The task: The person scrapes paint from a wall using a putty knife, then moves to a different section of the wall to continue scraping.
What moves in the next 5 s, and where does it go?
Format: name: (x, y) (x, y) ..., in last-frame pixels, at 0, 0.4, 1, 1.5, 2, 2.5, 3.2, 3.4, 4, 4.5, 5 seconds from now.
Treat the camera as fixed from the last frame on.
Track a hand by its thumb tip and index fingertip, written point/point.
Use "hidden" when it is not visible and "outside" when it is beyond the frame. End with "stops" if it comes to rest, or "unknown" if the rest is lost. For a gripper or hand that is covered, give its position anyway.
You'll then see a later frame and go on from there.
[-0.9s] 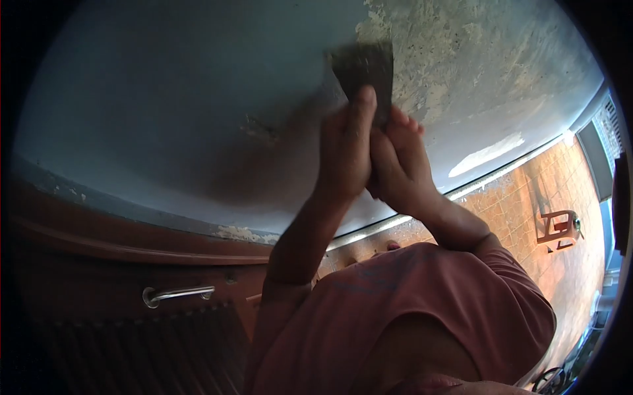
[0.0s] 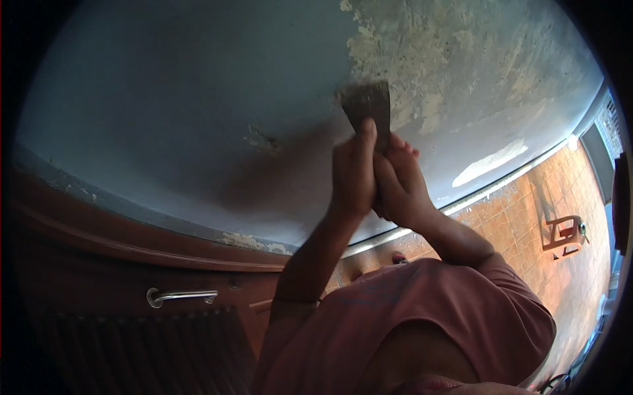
metal putty knife: (371, 118) (350, 80) (384, 129) (376, 163) (367, 159) (364, 156) (364, 158) (362, 152) (339, 133) (360, 154) (366, 157)
left hand: (364, 119)/(398, 144) (347, 87)/(388, 113) (378, 167)/(379, 145) (367, 169)/(400, 169) (358, 161)/(387, 178) (359, 160)/(388, 177) (356, 160)/(386, 178) (356, 157)/(386, 175) (335, 137)/(368, 156) (354, 155)/(383, 172) (362, 157)/(387, 174)
right hand: (373, 158)/(363, 169) (365, 129)/(353, 149) (386, 162)/(387, 154) (386, 196)/(376, 200) (378, 188)/(371, 201) (377, 187)/(372, 201) (377, 184)/(368, 194) (376, 183)/(370, 198) (362, 172)/(352, 179) (372, 182)/(366, 195) (378, 187)/(375, 197)

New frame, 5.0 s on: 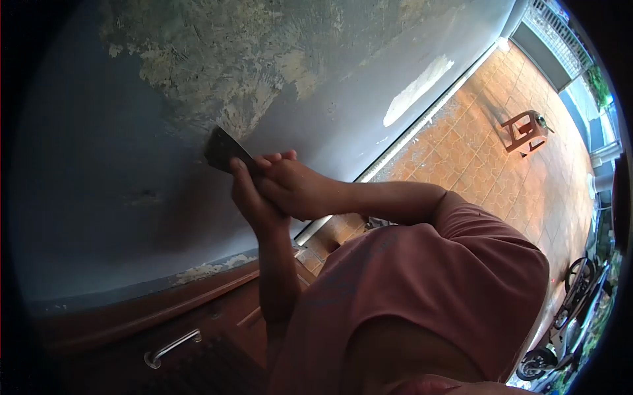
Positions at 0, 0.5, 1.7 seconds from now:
metal putty knife: (235, 160) (233, 163) (220, 158)
left hand: (230, 163)/(265, 166) (226, 166)/(259, 168) (213, 166)/(255, 168)
right hand: (261, 184)/(266, 193) (256, 190)/(260, 207) (245, 182)/(248, 200)

